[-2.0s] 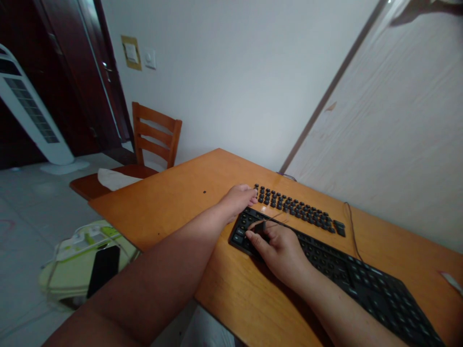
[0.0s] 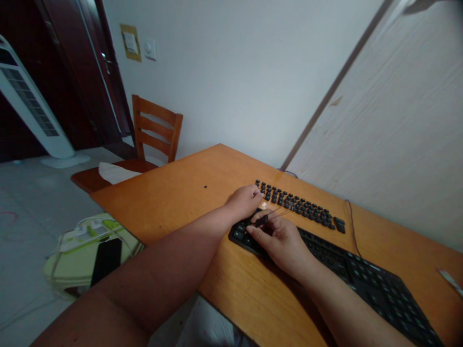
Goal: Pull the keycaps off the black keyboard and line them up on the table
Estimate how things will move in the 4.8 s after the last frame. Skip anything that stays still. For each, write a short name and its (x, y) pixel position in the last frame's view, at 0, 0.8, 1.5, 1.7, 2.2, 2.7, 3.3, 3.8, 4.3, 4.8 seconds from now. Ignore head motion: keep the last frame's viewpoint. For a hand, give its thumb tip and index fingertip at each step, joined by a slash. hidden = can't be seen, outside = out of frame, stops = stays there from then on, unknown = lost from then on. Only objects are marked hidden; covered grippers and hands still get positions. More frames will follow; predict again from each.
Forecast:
black wire keycap puller: (262, 221) (261, 219) (285, 207) (293, 204) (292, 204) (285, 207) (309, 202) (304, 206) stops
wide black keycap: (242, 227) (242, 227) (259, 211) (267, 205) (273, 202) (273, 202) (275, 191) (279, 195) (282, 195) (284, 195)
left hand: (262, 196)/(259, 201) (263, 197)/(260, 202) (263, 191)/(259, 198) (262, 186)/(259, 194) (276, 198)/(271, 200) (271, 199)/(269, 199) (273, 190)/(270, 189) (275, 198)/(277, 196) (278, 200)/(277, 195) (281, 198)/(278, 193)
right hand: (250, 229)/(252, 224) (249, 227)/(249, 230) (271, 210)/(271, 210) (278, 206)/(276, 205) (280, 205)/(276, 204) (278, 208)/(275, 201) (296, 196)/(293, 196) (291, 196)/(284, 203) (292, 198)/(289, 200) (293, 198)/(289, 199)

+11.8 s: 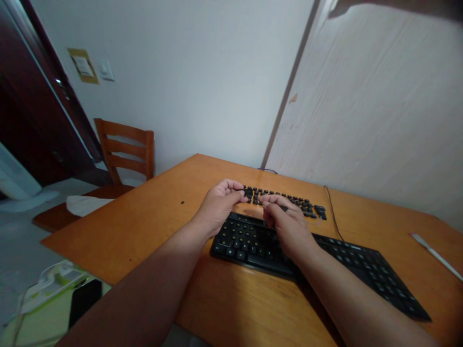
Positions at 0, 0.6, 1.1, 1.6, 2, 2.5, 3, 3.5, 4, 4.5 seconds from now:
black wire keycap puller: (282, 207) (255, 217) (252, 224) (252, 224) (252, 225) (252, 225) (246, 230) (244, 234) (244, 233) (278, 197)
right hand: (264, 202)/(262, 204) (243, 219)/(245, 221) (240, 227)/(238, 229) (239, 228)/(236, 231) (240, 228)/(237, 229) (239, 228)/(237, 230) (232, 233)/(230, 233) (229, 238)/(226, 238) (229, 237)/(226, 238) (266, 197)/(261, 194)

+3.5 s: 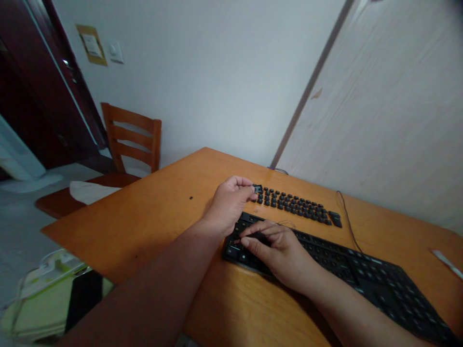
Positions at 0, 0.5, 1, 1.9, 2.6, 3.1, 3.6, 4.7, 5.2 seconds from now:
black wire keycap puller: (261, 238) (262, 238) (303, 201) (301, 208) (291, 209) (289, 209) (288, 210) (322, 202) (321, 202)
wide black keycap: (257, 189) (257, 189) (259, 189) (272, 203) (269, 203) (268, 201) (268, 202) (244, 201) (244, 203)
left hand: (254, 189)/(251, 186) (254, 189)/(252, 185) (257, 190)/(253, 185) (270, 203)/(268, 200) (269, 206)/(269, 197) (267, 205)/(267, 196) (265, 205)/(263, 198) (243, 203)/(239, 201) (243, 205)/(239, 203)
right hand: (244, 241)/(240, 240) (245, 240)/(241, 241) (289, 199)/(281, 196) (285, 203)/(277, 211) (278, 209)/(273, 206) (278, 209)/(273, 204) (278, 209)/(273, 204) (313, 188)/(298, 194) (314, 188)/(302, 192)

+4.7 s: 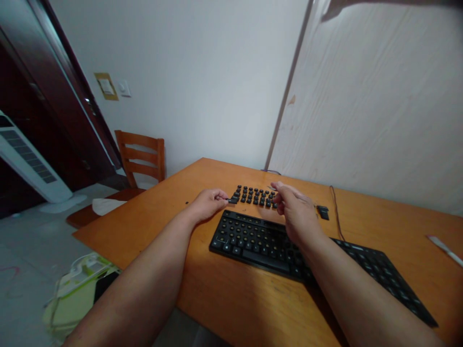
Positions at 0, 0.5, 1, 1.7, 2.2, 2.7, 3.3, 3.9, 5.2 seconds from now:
black wire keycap puller: (289, 196) (290, 196) (290, 196) (288, 196) (287, 197) (286, 197) (287, 197) (286, 198) (252, 219)
left hand: (230, 204)/(228, 202) (231, 205)/(229, 204) (230, 205)/(230, 205) (227, 205)/(229, 203) (228, 204)/(230, 202) (228, 205)/(230, 202) (228, 205)/(229, 203) (228, 205)/(229, 202) (237, 200)/(238, 203)
right hand: (279, 184)/(272, 191) (282, 184)/(276, 188) (281, 185)/(274, 189) (278, 187)/(272, 194) (276, 187)/(272, 194) (276, 187)/(271, 194) (276, 188)/(272, 197) (275, 189)/(271, 195) (239, 222)/(241, 228)

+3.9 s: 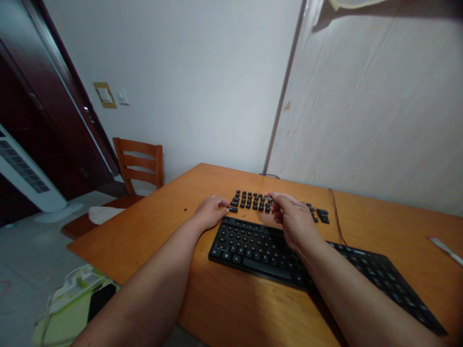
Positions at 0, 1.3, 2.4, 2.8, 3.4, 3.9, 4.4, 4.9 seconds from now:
black wire keycap puller: (285, 203) (252, 227) (240, 238) (240, 235) (240, 235) (239, 233) (241, 233) (246, 232)
left hand: (228, 211)/(229, 208) (236, 206)/(237, 209) (225, 195)/(225, 201) (227, 198)/(227, 203) (223, 196)/(224, 201) (226, 199)/(227, 204) (232, 203)/(233, 208) (237, 209)/(234, 216)
right hand: (274, 195)/(270, 201) (238, 230)/(241, 235) (231, 245)/(231, 251) (230, 242)/(231, 250) (230, 241)/(232, 251) (229, 241)/(233, 253) (227, 239)/(233, 249) (230, 237)/(235, 243)

